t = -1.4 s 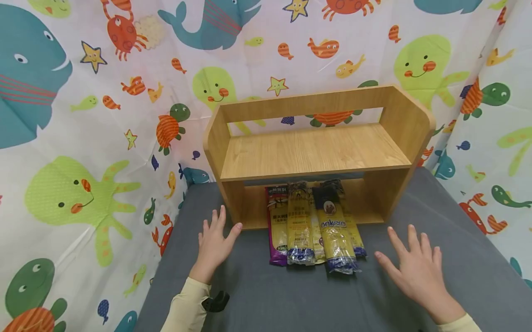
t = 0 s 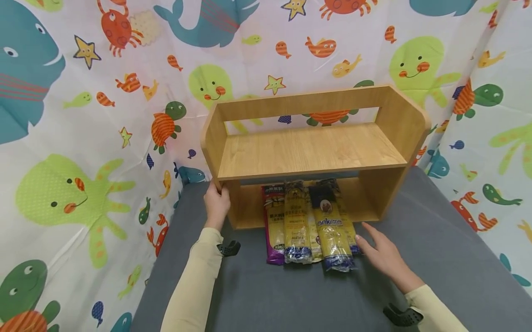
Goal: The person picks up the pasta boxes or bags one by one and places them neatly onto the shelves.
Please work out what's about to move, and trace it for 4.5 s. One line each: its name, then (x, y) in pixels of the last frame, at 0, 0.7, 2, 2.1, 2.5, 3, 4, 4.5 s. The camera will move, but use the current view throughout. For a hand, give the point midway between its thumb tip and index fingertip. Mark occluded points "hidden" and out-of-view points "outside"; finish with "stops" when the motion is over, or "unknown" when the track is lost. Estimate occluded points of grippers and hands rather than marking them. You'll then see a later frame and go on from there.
blue and yellow Ankara spaghetti bag: (331, 226) (329, 225) (309, 264) (301, 255) (260, 186) (241, 163) (234, 156) (235, 157)
right hand: (359, 229) (332, 221) (312, 256) (303, 245) (265, 176) (246, 155) (248, 151) (312, 197)

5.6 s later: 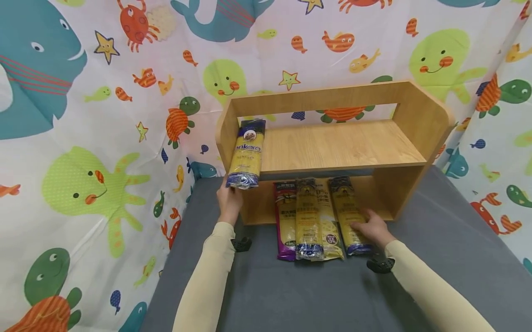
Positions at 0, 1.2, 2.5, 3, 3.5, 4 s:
yellow spaghetti bag with blue ends: (349, 216) (369, 266) (287, 156) (275, 149) stops
right hand: (357, 215) (373, 259) (292, 152) (279, 146) (295, 153) (342, 212)

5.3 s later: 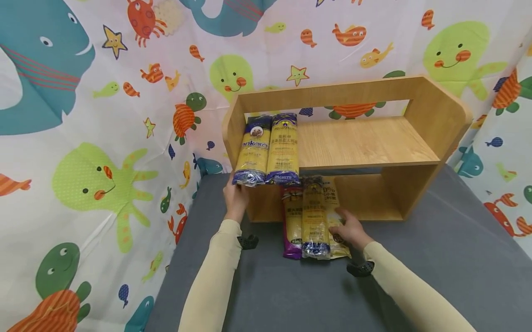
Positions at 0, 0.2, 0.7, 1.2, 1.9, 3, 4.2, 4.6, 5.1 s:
pale yellow 100% durum pasta bag: (332, 219) (334, 221) (355, 239) (378, 282) (391, 273) (326, 153) (318, 148) stops
right hand: (334, 218) (336, 220) (361, 240) (383, 278) (402, 271) (330, 148) (364, 165) (376, 227) (341, 240)

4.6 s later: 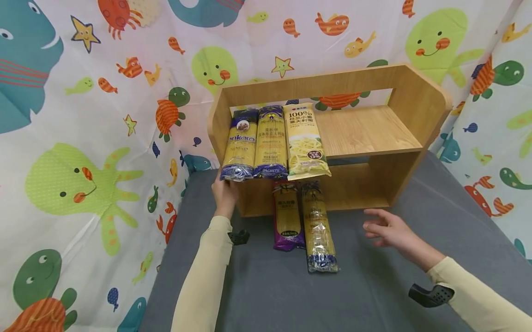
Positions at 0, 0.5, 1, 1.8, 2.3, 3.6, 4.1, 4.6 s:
clear spaghetti bag with blue trim: (318, 226) (318, 226) (316, 226) (337, 255) (380, 265) (363, 165) (344, 143) (337, 137)
right hand: (363, 217) (330, 231) (318, 216) (339, 242) (382, 253) (366, 148) (347, 129) (339, 124)

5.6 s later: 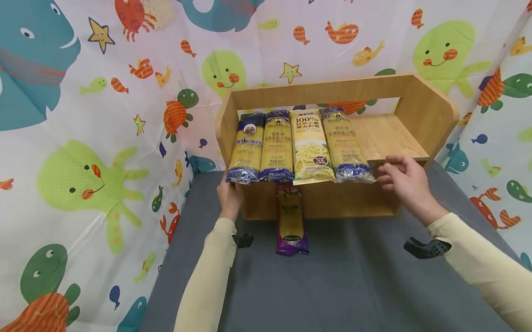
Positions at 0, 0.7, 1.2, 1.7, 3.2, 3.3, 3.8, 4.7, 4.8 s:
purple and pink spaghetti bag: (291, 217) (291, 217) (291, 217) (288, 218) (399, 270) (417, 267) (457, 221) (387, 146) (383, 144)
right hand: (379, 163) (331, 218) (305, 214) (296, 211) (402, 266) (420, 264) (463, 211) (389, 139) (386, 137)

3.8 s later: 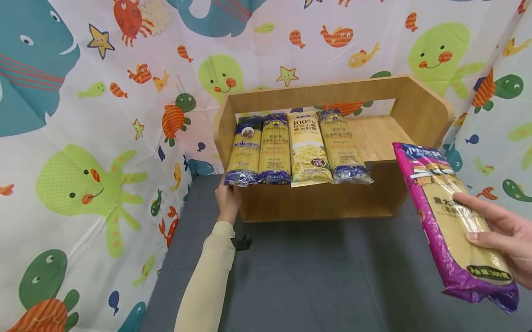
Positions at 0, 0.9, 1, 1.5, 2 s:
purple and pink spaghetti bag: (453, 219) (383, 147) (379, 145) stops
right hand: (460, 210) (386, 140) (382, 138) stops

